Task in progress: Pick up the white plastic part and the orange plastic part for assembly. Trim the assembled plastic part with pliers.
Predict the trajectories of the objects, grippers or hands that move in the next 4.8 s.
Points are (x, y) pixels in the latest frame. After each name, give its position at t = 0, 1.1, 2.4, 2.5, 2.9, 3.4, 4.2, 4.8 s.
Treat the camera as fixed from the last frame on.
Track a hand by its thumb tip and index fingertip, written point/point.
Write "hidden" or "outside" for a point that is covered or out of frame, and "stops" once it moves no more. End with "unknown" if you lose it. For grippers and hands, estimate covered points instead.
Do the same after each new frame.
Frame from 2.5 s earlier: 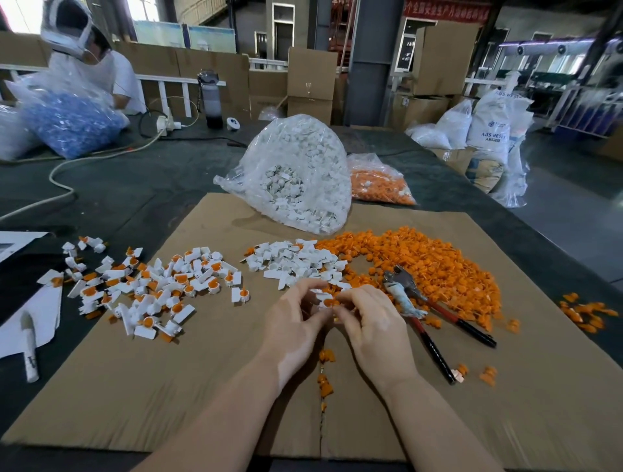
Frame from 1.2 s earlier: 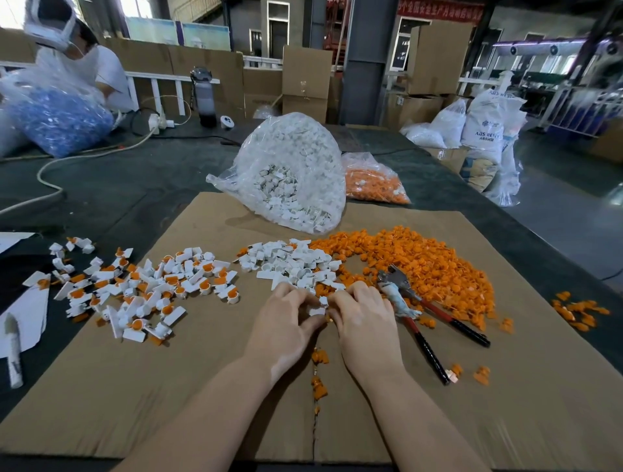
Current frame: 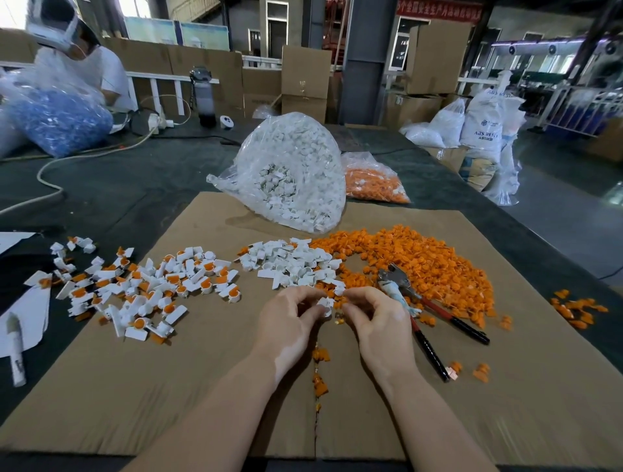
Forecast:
pliers with red and black handles: (413, 305) (413, 305) (413, 305) (413, 305) (413, 305) (412, 305) (347, 314) (344, 314)
small white plastic part: (325, 305) (326, 305) (324, 305) (324, 305) (322, 300) (312, 291) (305, 283) (306, 284)
left hand: (325, 300)/(329, 289) (324, 301)/(324, 303) (319, 294)/(327, 291) (319, 295)/(326, 292) (325, 296)/(325, 293) (319, 289)/(319, 287) (309, 283)/(308, 279) (306, 285)/(308, 281)
right hand: (344, 301)/(340, 290) (332, 303)/(336, 312) (329, 305)/(322, 294) (329, 306)/(323, 294) (328, 304)/(325, 287) (402, 307)/(424, 304) (339, 320)/(350, 340) (335, 321)/(348, 331)

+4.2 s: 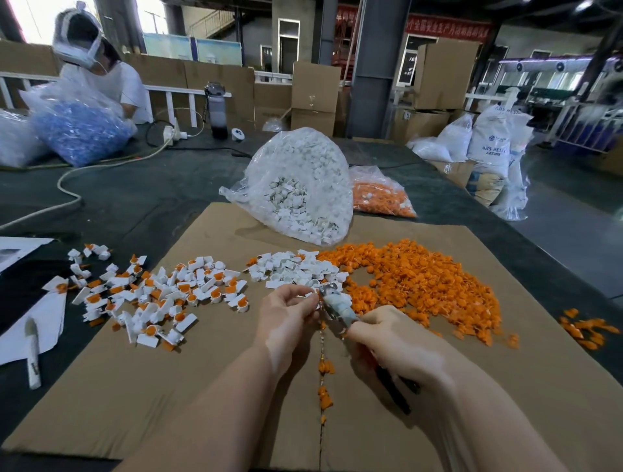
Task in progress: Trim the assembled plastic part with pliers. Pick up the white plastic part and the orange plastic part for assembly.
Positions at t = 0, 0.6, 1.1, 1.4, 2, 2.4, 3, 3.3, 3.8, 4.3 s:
pliers with red and black handles: (354, 327) (351, 327) (415, 312) (414, 316) stops
small white plastic part: (312, 295) (314, 296) (327, 309) (331, 315) (335, 315) (335, 313) (333, 314) (334, 316) (302, 304) (227, 281)
small orange plastic part: hidden hidden (328, 315) (330, 318) (333, 319) (336, 319) (330, 312) (333, 321) (304, 301) hidden
left hand: (317, 295)/(316, 291) (314, 297)/(315, 293) (321, 300)/(335, 293) (323, 301)/(335, 293) (347, 326)/(346, 300) (341, 323)/(343, 302) (335, 315)/(338, 302) (341, 324)/(337, 302) (312, 300)/(315, 296) (241, 296)/(248, 280)
right hand: (346, 333)/(357, 353) (341, 334)/(354, 344) (390, 310)/(420, 308) (388, 316)/(418, 295) (339, 324)/(341, 326) (352, 314)/(346, 307) (345, 320)/(342, 311) (341, 322)/(338, 317) (365, 312)/(361, 306) (385, 322)/(375, 311)

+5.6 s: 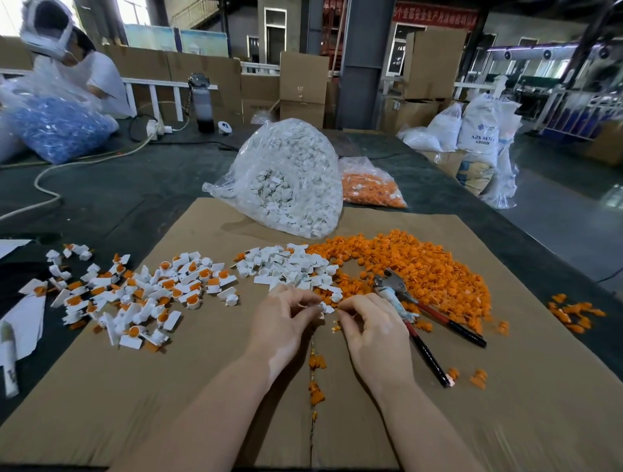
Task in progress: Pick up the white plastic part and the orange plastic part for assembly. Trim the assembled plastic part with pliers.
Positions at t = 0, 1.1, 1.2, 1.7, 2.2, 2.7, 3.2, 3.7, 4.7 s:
pliers with red and black handles: (409, 308) (409, 308) (409, 308) (409, 308) (409, 308) (408, 309) (390, 292) (347, 316) (379, 302)
small white plastic part: (323, 308) (322, 308) (323, 309) (318, 305) (317, 305) (313, 302) (309, 294) (307, 289) (312, 298)
left hand: (322, 301)/(323, 295) (320, 311)/(320, 311) (322, 314)/(321, 315) (316, 310)/(323, 297) (322, 308)/(327, 300) (322, 305)/(322, 301) (316, 296)/(313, 288) (307, 290)/(305, 284) (306, 294)/(313, 283)
right hand: (339, 313)/(340, 311) (333, 317)/(345, 329) (334, 320)/(345, 332) (326, 315)/(321, 292) (330, 313)/(320, 295) (392, 311)/(420, 298) (383, 288)/(397, 296) (337, 316)/(350, 337) (363, 303)/(384, 300)

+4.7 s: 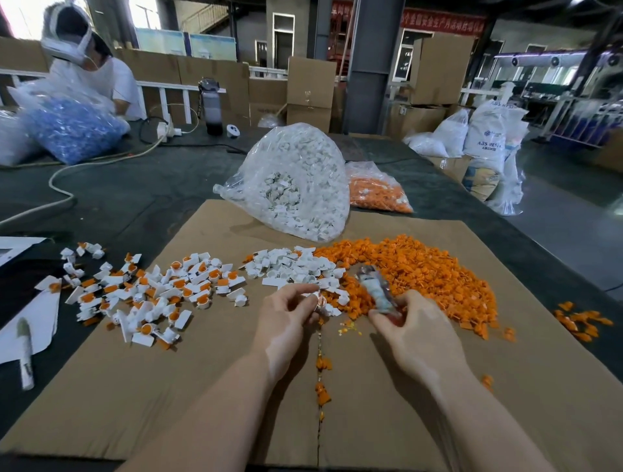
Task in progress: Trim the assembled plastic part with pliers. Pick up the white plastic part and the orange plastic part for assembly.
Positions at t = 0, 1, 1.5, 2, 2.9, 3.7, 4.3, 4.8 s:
pliers with red and black handles: (386, 306) (412, 312) stops
small white plastic part: (319, 300) (331, 311) (331, 321) (330, 312) (231, 279) hidden hidden hidden
small orange plastic part: hidden (332, 318) hidden hidden (232, 275) hidden hidden hidden
left hand: (314, 296)/(321, 286) (338, 323)/(341, 299) (340, 324)/(346, 306) (337, 321)/(341, 298) (235, 291)/(239, 279) (321, 300)/(319, 289) (321, 307)/(321, 293) (328, 311)/(326, 312)
right hand: (370, 306)/(390, 304) (346, 318)/(339, 309) (339, 324)/(338, 323) (339, 320)/(337, 318) (371, 321)/(367, 309) (355, 330)/(360, 323) (348, 309)/(345, 308) (336, 316)/(344, 324)

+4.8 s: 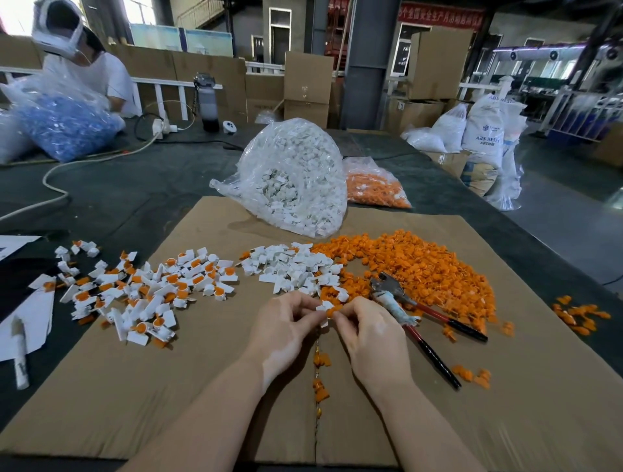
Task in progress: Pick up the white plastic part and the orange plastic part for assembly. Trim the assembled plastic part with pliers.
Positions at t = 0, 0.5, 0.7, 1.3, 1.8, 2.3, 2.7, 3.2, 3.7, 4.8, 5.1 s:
pliers with red and black handles: (410, 308) (410, 308) (410, 308) (410, 308) (408, 309) (364, 299) (349, 314) (350, 314) (348, 316) (392, 302) (400, 305)
small white plastic part: (324, 307) (322, 308) (323, 309) (320, 307) (320, 303) (311, 289) (309, 287) (309, 286) (310, 288) (321, 302) (321, 305)
small orange plastic part: (331, 311) (326, 309) (327, 312) (329, 310) (326, 308) hidden hidden hidden hidden (319, 305) (318, 309)
left hand: (326, 307)/(324, 308) (318, 302)/(322, 303) (318, 302)/(323, 303) (326, 307)/(325, 307) (323, 304)/(320, 304) (318, 288)/(315, 288) (315, 287)/(313, 287) (314, 286)/(314, 288) (312, 287)/(313, 287) (314, 292)/(321, 289) (314, 291)/(322, 285)
right hand: (334, 312)/(342, 320) (325, 314)/(332, 315) (325, 318)/(324, 295) (327, 316)/(323, 301) (396, 315)/(417, 303) (353, 297)/(367, 313) (338, 314)/(348, 334) (336, 319)/(349, 327) (336, 320)/(341, 322) (365, 302)/(400, 297) (370, 304)/(409, 297)

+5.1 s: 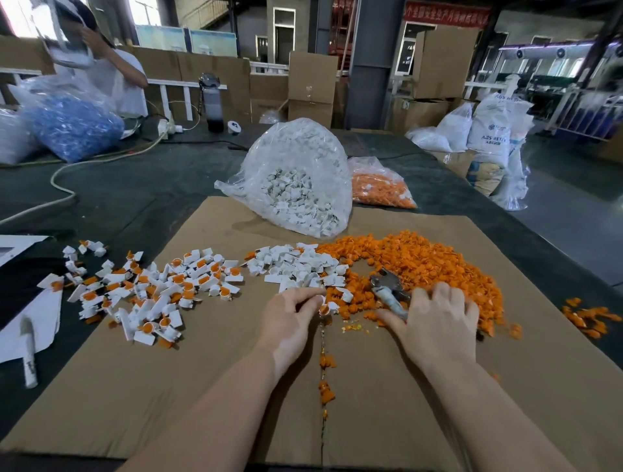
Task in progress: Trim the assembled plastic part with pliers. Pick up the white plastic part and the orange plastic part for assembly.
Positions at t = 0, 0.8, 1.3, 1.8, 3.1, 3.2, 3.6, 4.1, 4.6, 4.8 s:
small white plastic part: (327, 306) (328, 304) (303, 298) (224, 277) hidden hidden hidden hidden hidden hidden
small orange plastic part: (324, 310) (330, 311) (308, 296) hidden hidden hidden hidden hidden hidden hidden
left hand: (319, 292)/(328, 286) (335, 315)/(335, 293) (314, 298)/(320, 289) (234, 290)/(239, 275) (333, 309)/(331, 303) (330, 305)/(332, 300) (323, 305)/(320, 306) (327, 316)/(323, 315) (321, 308)/(323, 296) (322, 310)/(328, 299)
right hand: (376, 306)/(415, 298) (340, 310)/(337, 301) (358, 305)/(354, 302) (357, 311)/(350, 305) (346, 309)/(343, 309) (346, 307)/(341, 304) (336, 306)/(340, 312) (334, 320)/(346, 330) (328, 312)/(335, 309) (328, 313)/(324, 292)

